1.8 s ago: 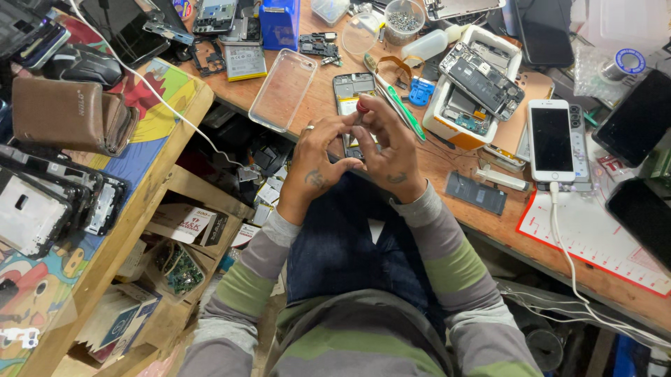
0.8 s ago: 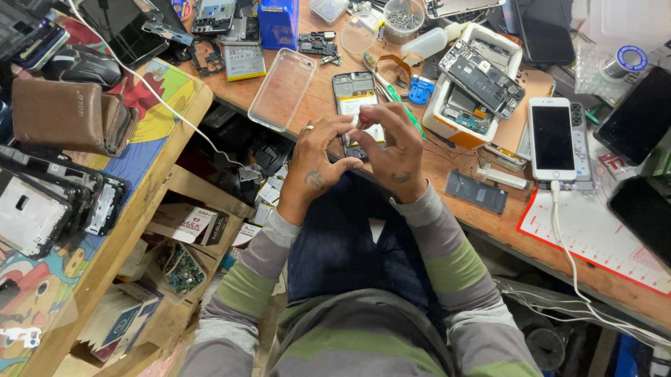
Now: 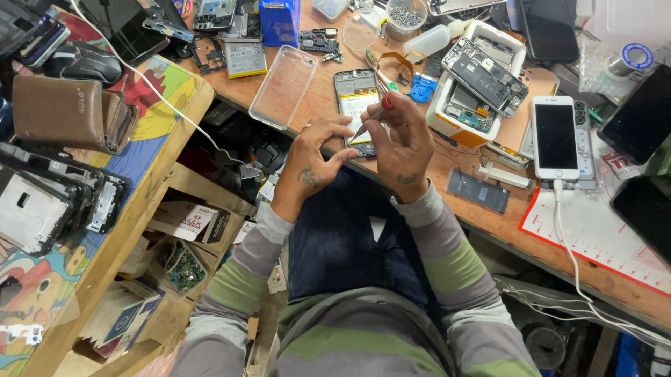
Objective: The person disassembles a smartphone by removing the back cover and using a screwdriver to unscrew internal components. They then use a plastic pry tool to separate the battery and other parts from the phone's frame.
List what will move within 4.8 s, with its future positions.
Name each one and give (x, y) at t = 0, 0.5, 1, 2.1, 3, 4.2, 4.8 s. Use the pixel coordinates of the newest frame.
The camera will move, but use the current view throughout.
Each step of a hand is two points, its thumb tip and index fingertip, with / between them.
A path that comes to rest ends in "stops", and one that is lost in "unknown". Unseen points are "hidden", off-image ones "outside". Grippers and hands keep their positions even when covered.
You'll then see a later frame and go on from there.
red-capped precision screwdriver: (374, 115) (385, 111) (389, 107) (375, 116) (377, 117) (371, 124) (374, 119)
left hand: (356, 154)/(350, 134) (354, 89)/(351, 84) outside (351, 88)/(355, 82) stops
right hand: (369, 126)/(391, 94) (378, 117)/(403, 89) (381, 118)/(404, 91) (368, 128)/(384, 101) (367, 128)/(384, 102) (357, 138)/(368, 114) (369, 136)/(380, 107)

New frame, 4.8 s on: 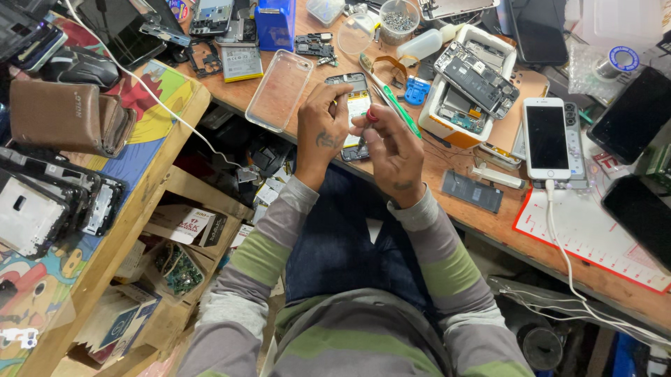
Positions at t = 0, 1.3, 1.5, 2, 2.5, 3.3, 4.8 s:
red-capped precision screwdriver: (369, 121) (376, 126) (377, 120) (383, 116) (406, 115) (408, 115) (382, 125)
opened smartphone with white battery: (355, 113) (357, 116) (355, 115) (358, 116) (370, 117) (370, 117) (355, 115)
left hand: (345, 94)/(350, 87) (346, 94)/(351, 88) (346, 94)/(351, 87) (346, 94)/(351, 87) (371, 144)/(368, 131) (409, 11)/(397, 13) (357, 120)/(359, 113)
right hand: (364, 138)/(374, 110) (364, 135)/(383, 107) (364, 139)/(383, 105) (378, 129)/(399, 96) (405, 117)/(443, 91) (406, 118)/(440, 92) (374, 134)/(389, 109)

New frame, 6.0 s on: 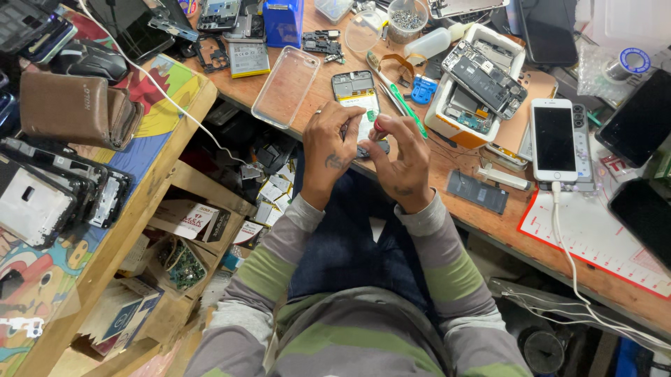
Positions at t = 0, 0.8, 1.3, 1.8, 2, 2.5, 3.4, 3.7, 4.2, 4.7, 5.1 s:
red-capped precision screwdriver: (377, 131) (377, 128) (386, 125) (387, 121) (383, 125) (400, 122) (409, 122) (412, 119) (416, 118) stops
left hand: (359, 117)/(362, 111) (359, 118)/(362, 111) (359, 117)/(362, 109) (359, 118)/(362, 111) (359, 118)/(362, 111) (360, 117)/(363, 111) (374, 150)/(371, 143) (368, 140)/(368, 136) (375, 147)/(374, 139) (377, 146)/(373, 140) (376, 141)/(371, 139)
right hand: (364, 143)/(380, 114) (362, 145)/(384, 111) (371, 139)/(391, 109) (372, 137)/(392, 106) (369, 140)/(391, 108) (387, 132)/(419, 103) (399, 128)/(440, 101) (406, 122)/(450, 96) (408, 122)/(451, 97) stops

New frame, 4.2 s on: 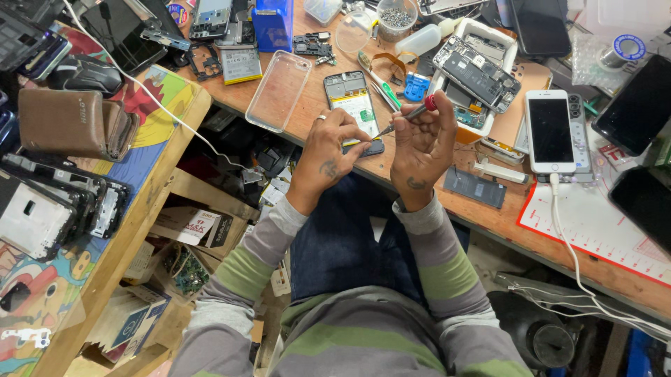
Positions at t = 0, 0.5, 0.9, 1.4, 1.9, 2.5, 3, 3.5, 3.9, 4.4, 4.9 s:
red-capped precision screwdriver: (407, 116) (410, 116) (411, 118) (417, 117) (411, 117) (370, 125) (363, 129) (356, 128) (357, 128) stops
left hand: (369, 146)/(367, 138) (371, 146)/(367, 140) (369, 140)/(364, 138) (404, 16)/(384, 22) (361, 49)/(361, 43) (345, 127)/(345, 113) stops
right hand: (400, 121)/(441, 93) (401, 121)/(445, 95) (403, 121)/(445, 93) (403, 124)/(445, 96) (399, 123)/(438, 94) (361, 140)/(382, 109) (352, 144)/(368, 115) (351, 150)/(360, 116) (349, 154)/(364, 118) (351, 146)/(366, 111) (354, 147)/(370, 108)

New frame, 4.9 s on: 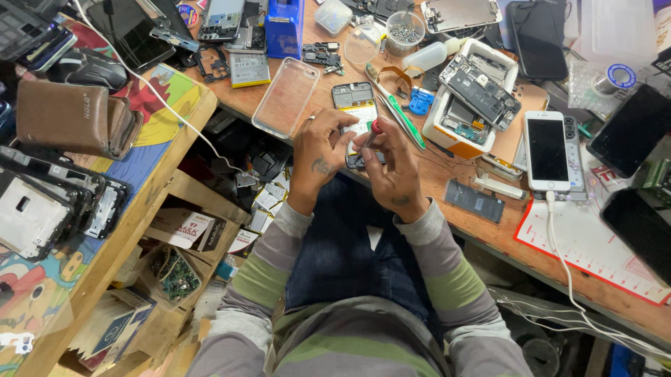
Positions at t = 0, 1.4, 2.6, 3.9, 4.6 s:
red-capped precision screwdriver: (371, 136) (399, 131) (419, 138) (390, 125) (390, 125)
left hand: (353, 135)/(354, 120) (368, 158)/(363, 152) (372, 67)/(377, 55) (359, 171)/(359, 145) (358, 171)/(360, 146)
right hand: (362, 155)/(380, 118) (387, 142)/(430, 114) (404, 145)/(409, 128) (373, 164)/(375, 148) (371, 177)/(369, 166)

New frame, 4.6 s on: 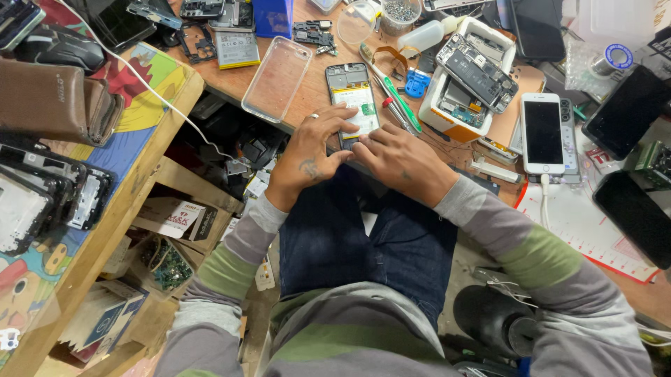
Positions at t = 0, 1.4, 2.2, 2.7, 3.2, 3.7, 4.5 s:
left hand: (352, 158)/(355, 131) (351, 162)/(352, 133) (351, 160)/(354, 131) (352, 161)/(353, 131) (352, 163)/(356, 134) (354, 165)/(360, 118) (353, 164)/(360, 117)
right hand: (365, 164)/(364, 153) (363, 147)/(362, 130) (367, 143)/(366, 132) (355, 156)/(352, 132) (370, 169)/(370, 160) (383, 152)/(389, 134) (373, 157)/(378, 142)

